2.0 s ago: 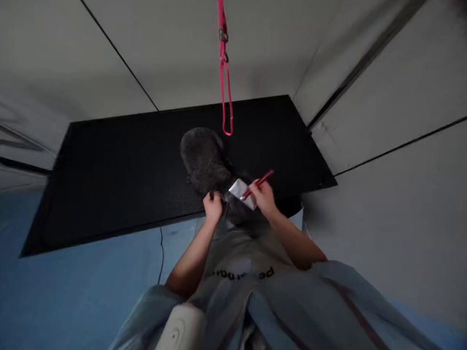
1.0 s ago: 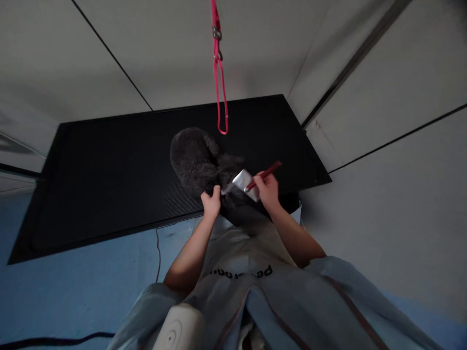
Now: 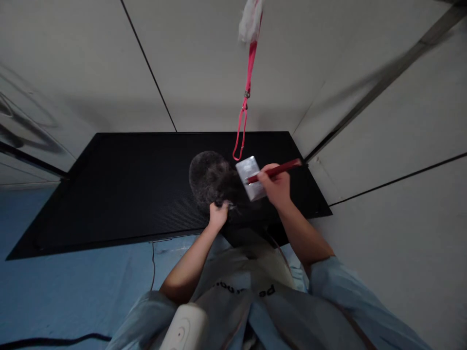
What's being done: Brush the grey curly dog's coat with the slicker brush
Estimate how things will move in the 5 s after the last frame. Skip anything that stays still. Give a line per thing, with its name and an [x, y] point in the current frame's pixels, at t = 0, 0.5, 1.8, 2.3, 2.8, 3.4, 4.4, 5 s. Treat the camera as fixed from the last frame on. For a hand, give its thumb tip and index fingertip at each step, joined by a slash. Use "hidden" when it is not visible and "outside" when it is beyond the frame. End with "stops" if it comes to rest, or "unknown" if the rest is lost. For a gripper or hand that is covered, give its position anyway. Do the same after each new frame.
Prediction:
slicker brush with red handle: [257, 178] [259, 178] [243, 201] [241, 214] [251, 202] [243, 215] [247, 192] [252, 197]
grey curly dog: [217, 186] [220, 191] [215, 187] [216, 187] [217, 186] hidden [222, 195] [219, 192]
left hand: [227, 200]/[227, 201] [228, 207]/[226, 207] [231, 220]/[230, 215] unknown
right hand: [254, 173]/[255, 173] [254, 179]/[255, 177] [243, 194]/[245, 195] [241, 203]/[243, 203] [250, 195]/[252, 192] [244, 200]/[245, 197] [241, 194]/[241, 190] [250, 192]/[252, 187]

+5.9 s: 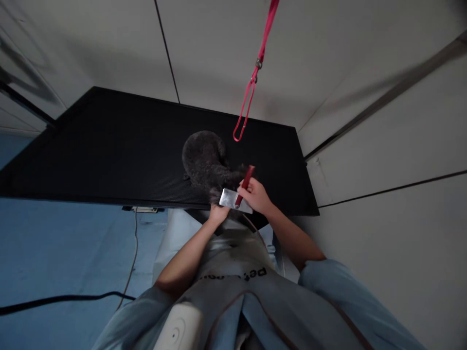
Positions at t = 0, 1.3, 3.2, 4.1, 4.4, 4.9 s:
slicker brush with red handle: [239, 197] [238, 187] [258, 185] [238, 171] [230, 164] [260, 159]
left hand: [235, 201]/[230, 194] [231, 195]/[230, 191] [226, 186]/[223, 183] [232, 193]/[231, 189] stops
right hand: [245, 183]/[248, 179] [244, 174]/[246, 169] [260, 184]/[261, 182] [234, 171]/[236, 167] [225, 167]/[229, 164] [259, 169]/[257, 161]

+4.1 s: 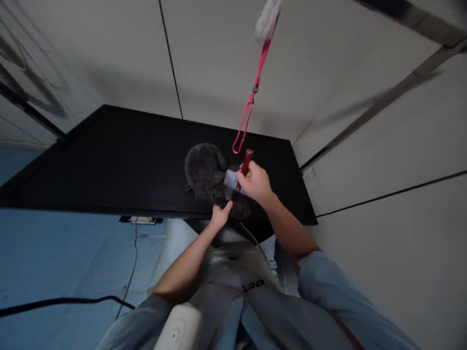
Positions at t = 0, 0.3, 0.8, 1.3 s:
slicker brush with red handle: [238, 180] [230, 174] [257, 168] [240, 209]
right hand: [234, 180]/[235, 176] [226, 176]/[229, 173] [256, 177]/[255, 170] [238, 228]/[234, 223]

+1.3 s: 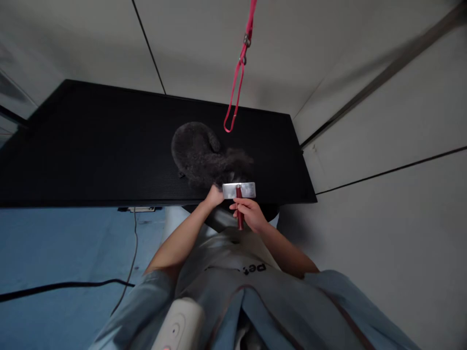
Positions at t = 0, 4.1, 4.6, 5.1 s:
slicker brush with red handle: [239, 195] [217, 204] [215, 187] [213, 194]
grey curly dog: [207, 160] hidden [212, 148] [218, 151]
right hand: [238, 216]/[233, 211] [216, 203]/[213, 204] [213, 200]/[207, 199] [210, 195]/[204, 195]

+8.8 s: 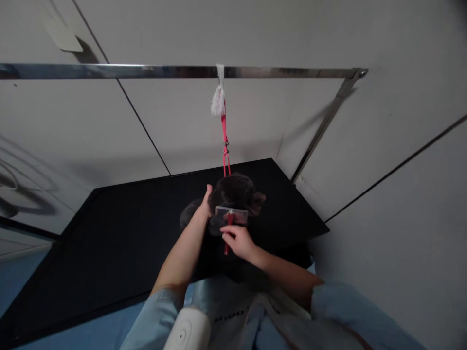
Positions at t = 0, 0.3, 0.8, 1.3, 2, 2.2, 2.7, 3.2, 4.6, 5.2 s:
slicker brush with red handle: [231, 220] [227, 232] [234, 235] [230, 276] [249, 217] [266, 200] [252, 210] [244, 221] [235, 194] [240, 210]
grey curly dog: [228, 201] [229, 207] [230, 209] [231, 211] [251, 204] [246, 211] [246, 210] [250, 209] [229, 221] [227, 228]
right hand: [224, 245]/[219, 241] [222, 253]/[216, 249] [232, 255]/[226, 253] [229, 282]/[225, 282] [260, 206]/[260, 205] [267, 199]/[267, 197] [257, 206]/[259, 205] [257, 207]/[258, 205] [229, 198]/[231, 194] [240, 214]/[243, 210]

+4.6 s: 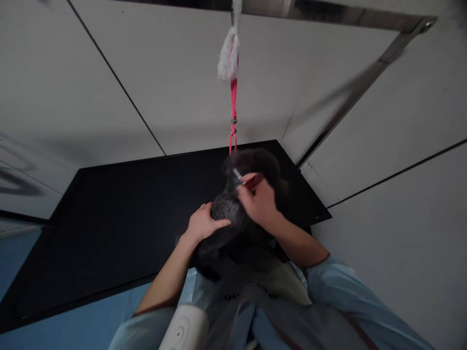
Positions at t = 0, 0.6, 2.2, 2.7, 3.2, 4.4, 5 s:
slicker brush with red handle: [244, 182] [251, 201] [251, 252] [256, 286] [278, 225] [262, 243] [256, 260]
grey curly dog: [233, 207] [231, 214] [244, 227] [255, 220] [253, 237] [261, 241] [264, 248]
left hand: [228, 221]/[216, 207] [220, 226]/[211, 221] [242, 285]/[216, 257] [248, 288]/[223, 256] [241, 286]/[218, 256] [250, 289]/[205, 271] [257, 309]/[207, 293]
right hand: [238, 186]/[239, 181] [252, 205]/[255, 200] [249, 251]/[249, 239] [255, 255]/[254, 243] [272, 232]/[276, 219] [259, 241]/[259, 231] [253, 264]/[251, 253]

